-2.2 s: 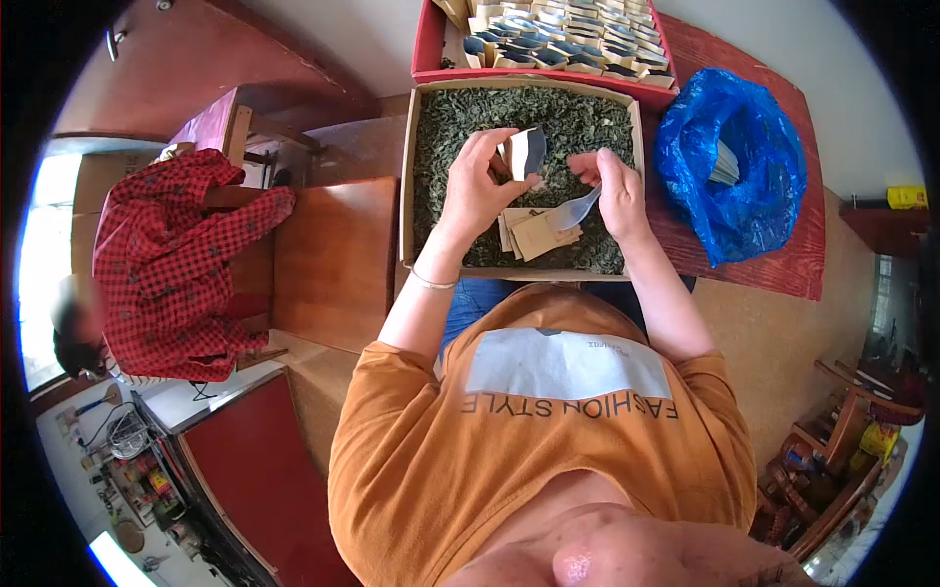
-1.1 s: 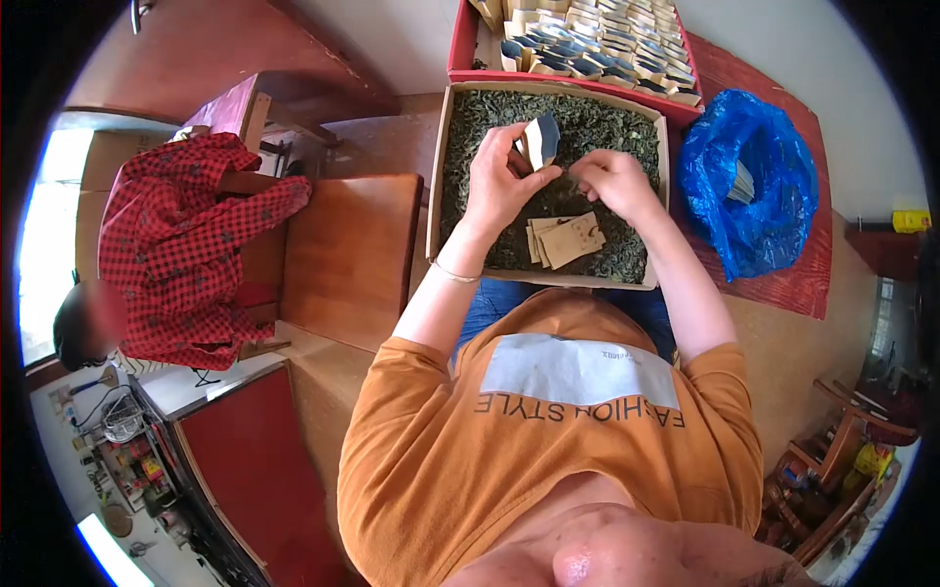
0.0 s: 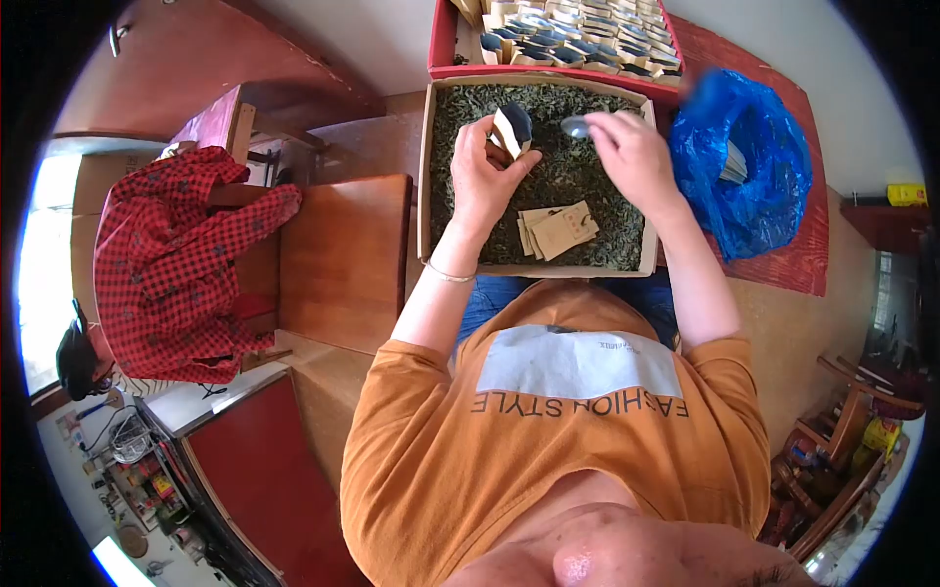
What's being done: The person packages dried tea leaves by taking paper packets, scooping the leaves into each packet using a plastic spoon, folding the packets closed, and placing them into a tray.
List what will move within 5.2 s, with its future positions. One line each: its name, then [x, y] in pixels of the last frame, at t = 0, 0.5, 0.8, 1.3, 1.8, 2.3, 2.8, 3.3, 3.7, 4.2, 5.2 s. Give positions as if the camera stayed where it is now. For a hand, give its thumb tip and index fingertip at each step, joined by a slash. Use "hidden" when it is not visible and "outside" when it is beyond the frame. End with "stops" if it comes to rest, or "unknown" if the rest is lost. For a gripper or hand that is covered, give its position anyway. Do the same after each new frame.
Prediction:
clear plastic spoon: [579, 126] [550, 171] [598, 128] [561, 123] [556, 188] [596, 129] [559, 116] [562, 162] [568, 167] [561, 122] [584, 152]
brown paper packet: [511, 132] [518, 137] [528, 143] [526, 145] [521, 140] [527, 142] [523, 145] [519, 144] [524, 144] [524, 148] [532, 149]
left hand: [537, 156]/[502, 122] [540, 162]/[507, 125] [540, 171]/[513, 129] [544, 171]/[513, 129] [539, 164]/[506, 126] [542, 168]/[512, 126] [542, 170]/[512, 129] [539, 168]/[508, 124] [542, 170]/[509, 126] [542, 172]/[515, 129] [548, 176]/[516, 139]
right hand: [596, 128]/[589, 118] [558, 175]/[554, 176] [621, 114]/[607, 116] [583, 144]/[577, 128] [565, 184]/[564, 183] [616, 121]/[606, 121] [587, 140]/[577, 122] [577, 162]/[573, 152] [581, 157]/[575, 160] [590, 139]/[583, 123] [598, 136]/[598, 142]

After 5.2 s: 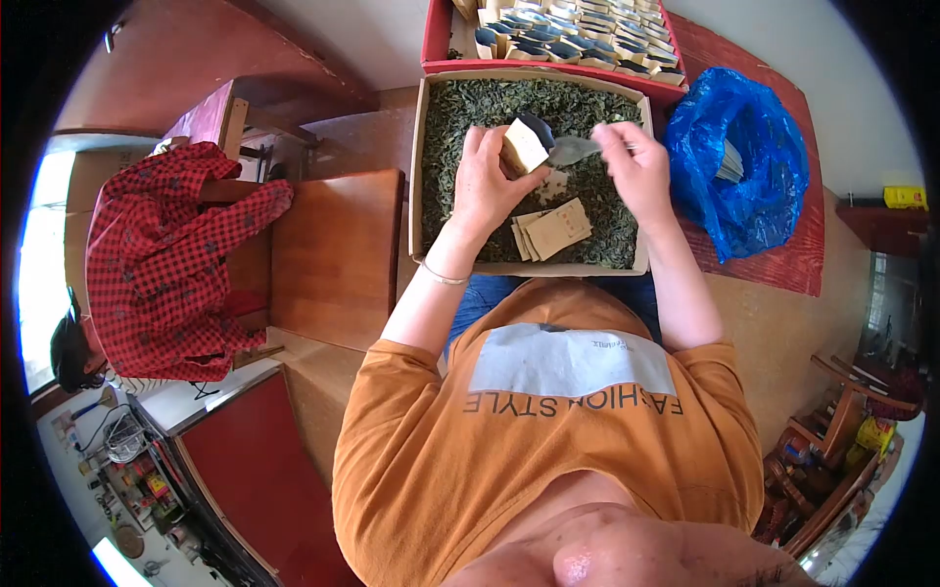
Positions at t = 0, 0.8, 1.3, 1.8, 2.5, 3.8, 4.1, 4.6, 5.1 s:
clear plastic spoon: [579, 148] hidden hidden hidden hidden hidden [601, 207] [599, 248] [604, 246]
brown paper packet: [526, 145] [533, 150] [541, 157] [544, 165] [539, 161] [549, 166] [531, 152] [435, 11] outside
left hand: [542, 172]/[509, 135] [548, 179]/[518, 136] [553, 185]/[525, 134] [547, 175]/[544, 160] [549, 173]/[534, 138] [548, 177]/[543, 156] [522, 155]/[516, 138] [416, 11]/[405, 13] [459, 2]/[439, 1]
right hand: [593, 132]/[594, 138] [588, 140]/[576, 132] [554, 164]/[559, 152] [559, 171]/[560, 158] [565, 165]/[569, 157] [561, 170]/[561, 162] [604, 150]/[586, 153] [587, 200]/[585, 205] [586, 203]/[588, 208]

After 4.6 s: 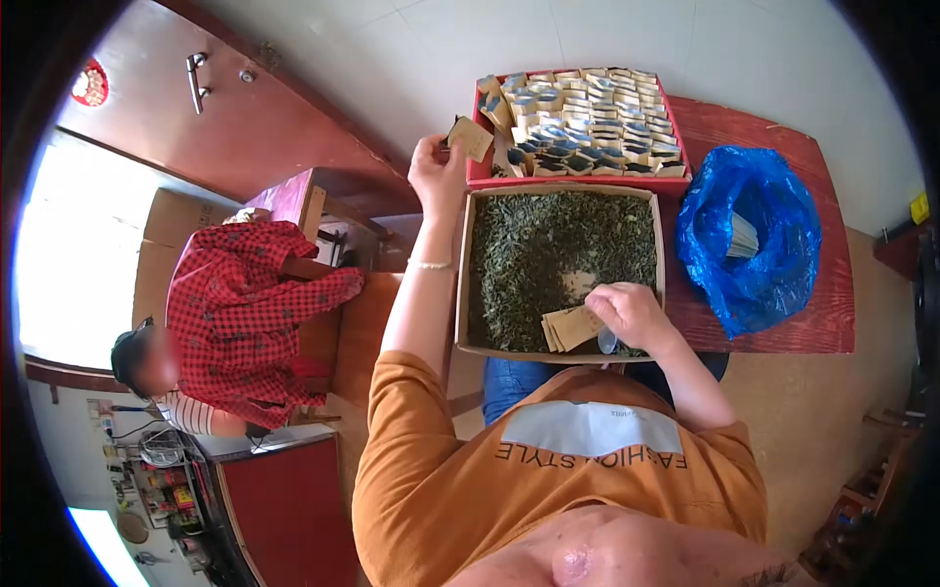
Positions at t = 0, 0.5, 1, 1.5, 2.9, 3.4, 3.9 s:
clear plastic spoon: [608, 338] [613, 336] [616, 325] [615, 327] [623, 264] [600, 293] [591, 331]
brown paper packet: [470, 139] [500, 121] [500, 131] stops
brown paper packet: [576, 326] [576, 326] [576, 326] [576, 326] [581, 299] [570, 292] [557, 282]
left hand: [456, 140]/[448, 141] [494, 124]/[478, 123] [395, 503]/[386, 481] [469, 483]/[468, 465] [576, 323]/[566, 289] [566, 287]/[554, 263] [562, 293]/[557, 290]
right hand: [595, 296]/[597, 301] [595, 299]/[600, 303] [614, 280]/[608, 287] [603, 290]/[606, 291] [657, 255]/[636, 259] [605, 264]/[594, 275] [577, 275]/[579, 285]

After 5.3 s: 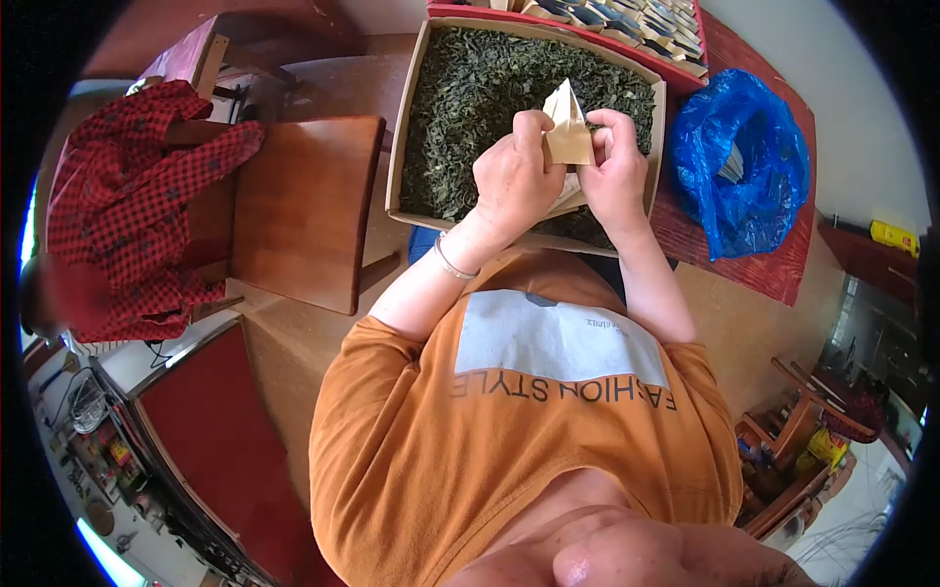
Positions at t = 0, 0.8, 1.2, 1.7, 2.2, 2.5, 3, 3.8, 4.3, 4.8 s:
clear plastic spoon: hidden hidden [616, 167] [546, 126] [590, 120] [600, 106] [574, 121] [608, 113] [584, 93] [592, 107]
brown paper packet: [567, 129] [570, 146] [541, 120] [517, 103] [529, 112] [532, 114] [519, 102] [529, 112] [527, 112] [521, 108]
left hand: [548, 146]/[543, 121] [549, 164]/[570, 101] [546, 149]/[528, 98] [538, 137]/[507, 86] [539, 146]/[514, 92] [539, 148]/[519, 95] [535, 136]/[507, 88] stops
right hand: [575, 145]/[589, 123] [575, 149]/[568, 131] [649, 107]/[607, 117] [555, 124]/[551, 120] [613, 107]/[600, 110] [632, 107]/[619, 97] [592, 121]/[590, 112] [632, 108]/[615, 107] [605, 121]/[604, 101] [542, 163]/[536, 157]

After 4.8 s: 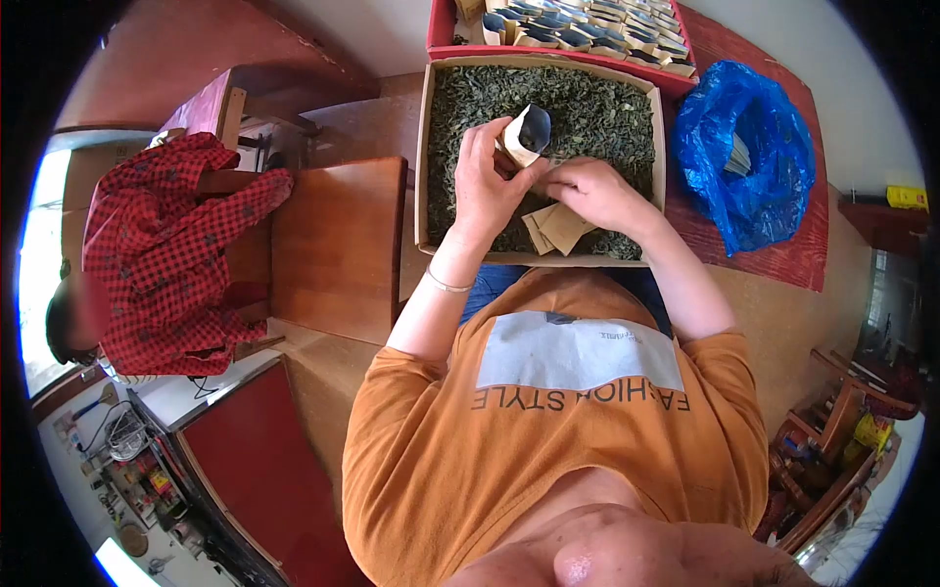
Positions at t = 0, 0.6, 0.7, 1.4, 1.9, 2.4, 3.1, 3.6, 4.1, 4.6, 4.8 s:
clear plastic spoon: [587, 126] [598, 136] [602, 122] [570, 144] [552, 184] [602, 120] [604, 145] hidden hidden hidden hidden
brown paper packet: [524, 136] [530, 138] [530, 138] [531, 141] [531, 140] [533, 143] [523, 144] [550, 149] [565, 121] [566, 136] [560, 138]
left hand: [542, 164]/[513, 120] [541, 170]/[514, 124] [542, 170]/[516, 125] [542, 170]/[516, 125] [541, 168]/[517, 124] [544, 175]/[519, 130] [535, 168]/[518, 125] [548, 179]/[552, 154] [567, 149]/[551, 86] [556, 133]/[549, 125] [562, 141]/[551, 129]
right hand: [552, 185]/[547, 181] [616, 122]/[603, 126] [629, 113]/[614, 114] [592, 142]/[590, 132] [562, 185]/[558, 189] [635, 110]/[618, 109] [634, 122]/[621, 126] [586, 145]/[570, 140] [585, 150]/[586, 126] [581, 159]/[581, 142] [577, 160]/[581, 152]

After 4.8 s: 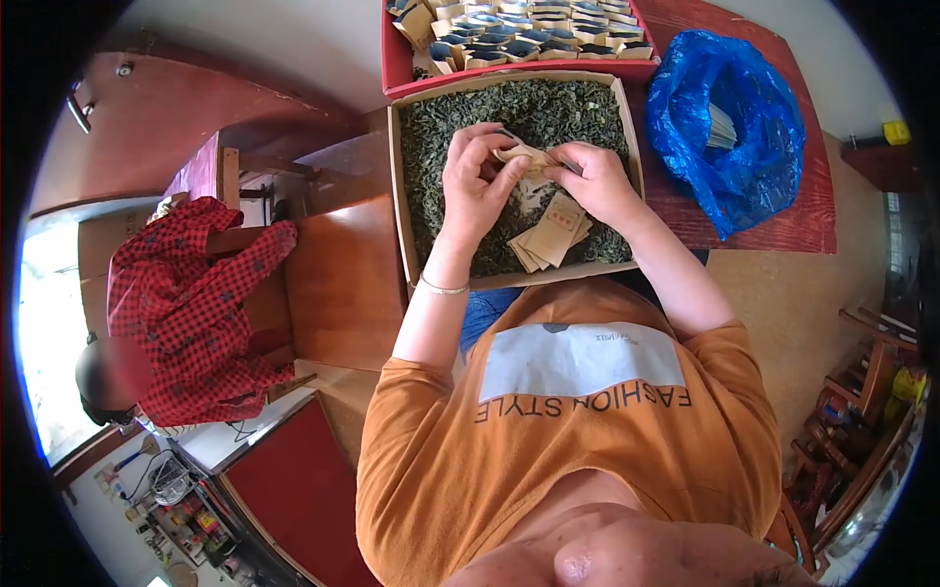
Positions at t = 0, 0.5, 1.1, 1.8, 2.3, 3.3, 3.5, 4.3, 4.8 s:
brown paper packet: [523, 156] [499, 152] [489, 150] [509, 158] [515, 157] [526, 157] [524, 161] [367, 86] [416, 33]
left hand: [523, 159]/[509, 151] [519, 158]/[490, 135] [525, 159]/[481, 117] [535, 170]/[520, 152] [519, 154]/[511, 146] [530, 172]/[522, 161] [524, 167]/[519, 157] [338, 89]/[337, 90] [405, 33]/[397, 39]
right hand: [545, 173]/[549, 164] [539, 179]/[549, 174] [534, 180]/[540, 173] [534, 188]/[537, 180] [538, 176]/[538, 168] [537, 177]/[537, 151] [547, 161]/[547, 140] [614, 177]/[590, 207] [603, 174]/[582, 206]

